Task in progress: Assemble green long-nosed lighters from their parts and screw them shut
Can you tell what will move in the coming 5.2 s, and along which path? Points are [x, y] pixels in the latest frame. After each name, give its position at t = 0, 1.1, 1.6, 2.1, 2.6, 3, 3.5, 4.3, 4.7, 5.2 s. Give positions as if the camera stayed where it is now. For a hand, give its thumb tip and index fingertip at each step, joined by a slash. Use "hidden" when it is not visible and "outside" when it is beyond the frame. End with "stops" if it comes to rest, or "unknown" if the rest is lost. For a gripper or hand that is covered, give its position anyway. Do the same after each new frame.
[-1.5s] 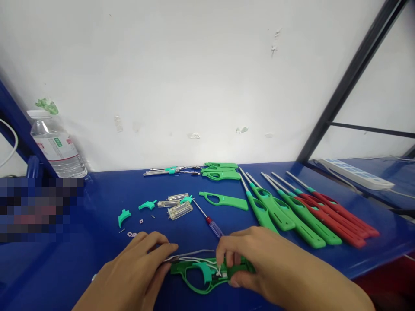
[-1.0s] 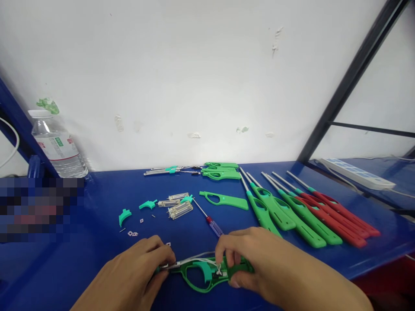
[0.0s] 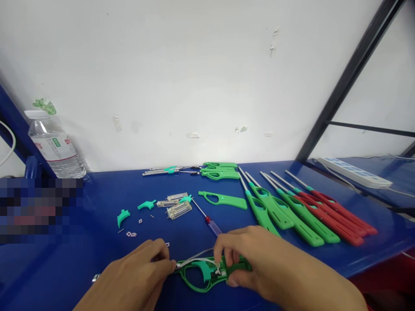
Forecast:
open green lighter with metal nozzle: [197, 272] [198, 273] [200, 272] [201, 273] [201, 273] [201, 273] [202, 273] [186, 281] stops
small white plastic valve lever: [129, 234] [129, 234] [129, 234] [129, 234] [129, 234] [129, 234] [129, 234] [129, 234] [127, 236] [139, 231]
right hand: [233, 286]/[223, 273] [233, 288]/[223, 273] [233, 283]/[217, 264] [234, 282]/[210, 265] [235, 284]/[210, 268] [233, 284]/[211, 272] [232, 284]/[213, 274] [184, 231]/[173, 227] [178, 218]/[176, 215] [182, 216]/[173, 217]

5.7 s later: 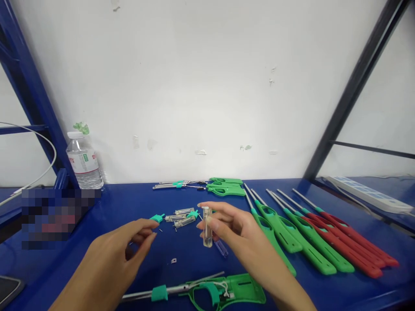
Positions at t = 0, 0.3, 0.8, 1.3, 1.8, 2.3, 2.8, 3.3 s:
open green lighter with metal nozzle: [201, 290] [201, 290] [201, 290] [201, 290] [201, 290] [201, 290] [207, 292] [211, 293]
clear plastic gas tank: [207, 227] [201, 236] [182, 247] [181, 247] [178, 249] [177, 251] [206, 236] [234, 256]
small white plastic valve lever: [166, 237] [177, 233] [180, 239] [180, 237] [179, 239] [179, 241] [198, 229] [228, 254]
left hand: [155, 232]/[158, 230] [174, 233]/[175, 236] [180, 237]/[176, 244] [181, 236]/[177, 241] [173, 235]/[173, 239] [167, 237]/[174, 241] [173, 239]/[180, 218] [199, 276]/[219, 260]
right hand: [204, 216]/[196, 208] [191, 238]/[193, 240] [176, 262]/[172, 272] [178, 262]/[170, 271] [179, 262]/[170, 269] [175, 264]/[171, 269] [202, 241]/[205, 254] [235, 270]/[236, 270]

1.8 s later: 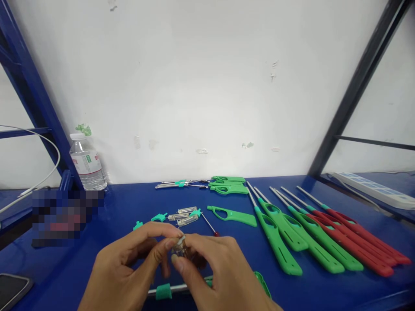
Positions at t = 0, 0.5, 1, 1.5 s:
open green lighter with metal nozzle: [207, 282] [207, 282] [212, 287] [216, 292]
clear plastic gas tank: [181, 248] [180, 250] [208, 235] [238, 254]
small white plastic valve lever: [182, 238] [181, 240] [201, 228] [231, 252]
left hand: [175, 234]/[175, 238] [169, 236]/[176, 240] [175, 238]/[181, 217] [202, 274]/[223, 259]
right hand: [181, 261]/[173, 268] [178, 263]/[174, 268] [204, 240]/[207, 253] [239, 269]/[240, 269]

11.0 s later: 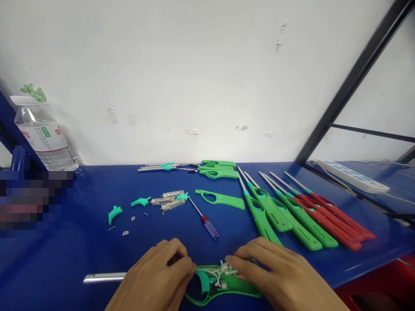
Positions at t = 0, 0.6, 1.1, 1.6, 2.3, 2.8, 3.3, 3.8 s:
right hand: [242, 279]/[223, 265] [242, 274]/[226, 263] [246, 276]/[227, 259] [251, 285]/[224, 266] [234, 278]/[220, 266] [234, 272]/[220, 263] [237, 277]/[219, 281] [237, 287]/[220, 281]

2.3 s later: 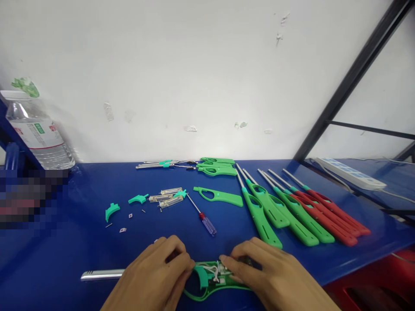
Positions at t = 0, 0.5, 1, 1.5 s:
right hand: [231, 274]/[217, 262] [231, 268]/[217, 259] [235, 272]/[216, 277] [235, 283]/[217, 277]

